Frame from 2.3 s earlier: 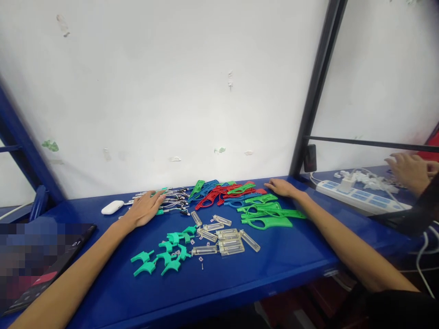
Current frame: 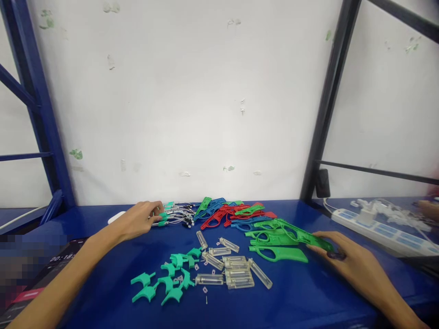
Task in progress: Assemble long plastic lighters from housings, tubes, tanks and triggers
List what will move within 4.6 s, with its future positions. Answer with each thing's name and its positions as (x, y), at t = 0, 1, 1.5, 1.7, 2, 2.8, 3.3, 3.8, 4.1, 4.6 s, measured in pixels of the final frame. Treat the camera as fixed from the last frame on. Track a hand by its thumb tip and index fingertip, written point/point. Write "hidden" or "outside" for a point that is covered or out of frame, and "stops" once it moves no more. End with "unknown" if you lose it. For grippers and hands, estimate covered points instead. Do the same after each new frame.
green lighter housing half: (299, 236) outside outside outside outside (238, 328) (235, 320) stops
metal tube with teal collar and wires: (150, 221) outside outside outside stops
screwdriver with purple and red handle: (333, 249) outside outside outside outside outside outside outside stops
left hand: (165, 218)/(165, 211) outside/(201, 320) outside outside/(193, 328) outside/(188, 322) outside/(206, 325) outside outside outside/(209, 320) outside/(223, 326)
right hand: (311, 247)/(312, 237) outside/(245, 319) outside/(246, 317) outside/(246, 316) outside/(246, 317) outside/(246, 310) outside (255, 327)/(242, 325) (254, 326)/(242, 325) outside/(244, 326)

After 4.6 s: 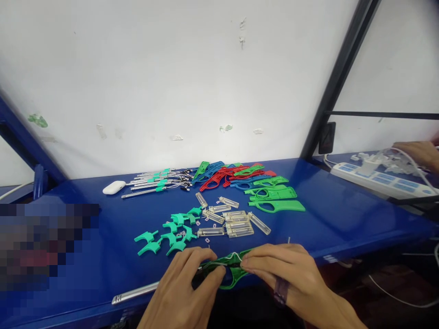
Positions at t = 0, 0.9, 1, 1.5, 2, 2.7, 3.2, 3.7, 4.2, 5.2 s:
metal tube with teal collar and wires: (158, 285) (159, 285) (159, 285) (159, 283) (160, 283) (159, 284) (164, 268) stops
screwdriver with purple and red handle: (281, 286) (286, 294) (286, 294) (285, 293) (282, 285) (281, 282) (277, 279) stops
teal plastic trigger: (177, 246) (177, 246) (177, 246) (177, 246) (177, 246) (177, 246) (177, 246) (179, 245) (180, 245) (219, 260)
left hand: (203, 276)/(223, 267) (210, 276)/(228, 262) (211, 276)/(229, 264) (212, 276)/(228, 266) (210, 277)/(226, 264) (214, 280)/(227, 268) (213, 277)/(226, 267) (179, 240)/(181, 238) (180, 244)/(177, 245) (207, 256)/(216, 257)
right hand: (252, 270)/(243, 267) (259, 274)/(248, 275) (258, 273)/(247, 275) (258, 274)/(247, 273) (254, 267)/(241, 267) (258, 262)/(241, 266) (244, 269)/(236, 261) (244, 266)/(241, 265) stops

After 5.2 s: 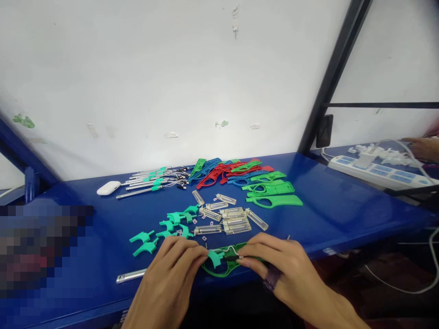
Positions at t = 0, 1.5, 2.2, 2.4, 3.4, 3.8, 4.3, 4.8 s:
metal tube with teal collar and wires: (160, 269) (161, 266) (163, 260) (162, 262) (155, 282) (155, 282) (156, 277) (158, 272)
screwdriver with purple and red handle: (272, 275) (272, 272) (272, 273) (272, 273) (272, 281) (272, 282) (275, 288) (276, 291)
teal plastic trigger: (215, 258) (224, 258) (224, 255) (223, 255) (226, 259) stops
left hand: (202, 256)/(212, 256) (204, 254)/(220, 254) (192, 251)/(219, 246) (194, 253)/(220, 248) (214, 276)/(225, 255) (213, 275)/(225, 255) (211, 277)/(221, 260) (210, 275)/(222, 257)
right hand: (242, 261)/(237, 261) (246, 257)/(235, 260) (244, 258)/(235, 258) (243, 259)/(235, 258) (246, 261)/(234, 250) (245, 264)/(233, 252) (246, 269)/(234, 254) (247, 271)/(233, 255)

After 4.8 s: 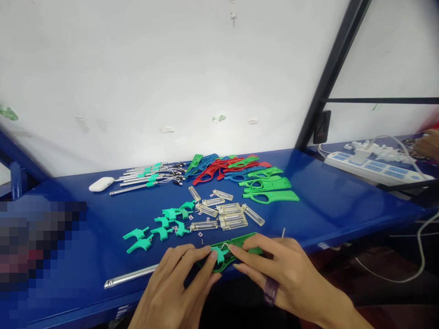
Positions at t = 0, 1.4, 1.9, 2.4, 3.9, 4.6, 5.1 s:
metal tube with teal collar and wires: (152, 270) (152, 267) (151, 266) (151, 266) (142, 272) stops
screwdriver with purple and red handle: (272, 286) (270, 288) (304, 203) hidden (296, 205) stops
tiny translucent valve ring: hidden hidden hidden hidden (187, 218) (190, 225) (199, 194)
left hand: (206, 271)/(218, 253) (178, 262)/(190, 250) (174, 256)/(186, 247) (175, 255)/(186, 245) (142, 239)/(152, 218) (142, 238)/(153, 222) (175, 212)/(187, 209)
right hand: (243, 267)/(229, 251) (244, 263)/(226, 253) (300, 205)/(292, 206) (287, 214)/(279, 204) (205, 235)/(205, 228) (195, 227)/(196, 232) (199, 193)/(203, 201)

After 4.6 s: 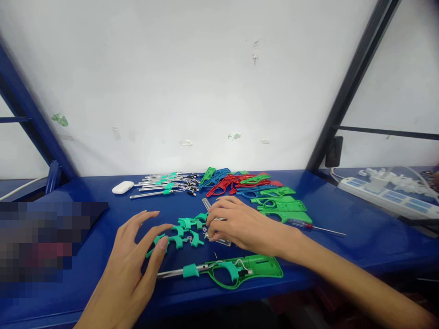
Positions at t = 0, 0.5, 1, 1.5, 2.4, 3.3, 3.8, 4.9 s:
clear plastic fuel tank: (219, 240) (219, 240) (219, 240) (219, 240) (222, 204) (222, 202) (222, 201) (278, 176)
tiny translucent valve ring: (207, 235) (220, 205) (207, 202) (205, 201) (192, 200) (205, 201) (208, 202) (271, 167)
left hand: (165, 242)/(174, 228) (198, 220)/(207, 218) (211, 204)/(216, 205) (207, 203)/(217, 205) (195, 198)/(197, 206) (203, 199)/(204, 213) (201, 201)/(207, 214) (225, 223)/(230, 223)
right hand: (212, 238)/(213, 243) (221, 205)/(223, 213) (208, 194)/(209, 201) (208, 195)/(207, 201) (219, 200)/(218, 205) (218, 203)/(210, 201) (219, 199)/(210, 203) (273, 175)/(279, 200)

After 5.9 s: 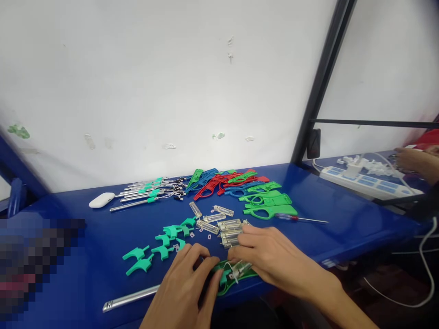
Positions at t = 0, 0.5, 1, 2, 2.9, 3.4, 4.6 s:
clear plastic fuel tank: (241, 269) (238, 268) (239, 259) (244, 250) stops
left hand: (213, 270)/(222, 264) (213, 270)/(223, 264) (212, 264)/(221, 261) (216, 262)/(228, 258) (215, 262)/(227, 261) (218, 262)/(229, 260) (220, 264)/(231, 258)
right hand: (247, 250)/(234, 266) (236, 249)/(231, 258) (246, 246)/(229, 254) (238, 255)/(240, 255) (235, 259)/(237, 261) (236, 260)/(237, 255) (233, 248)/(247, 263)

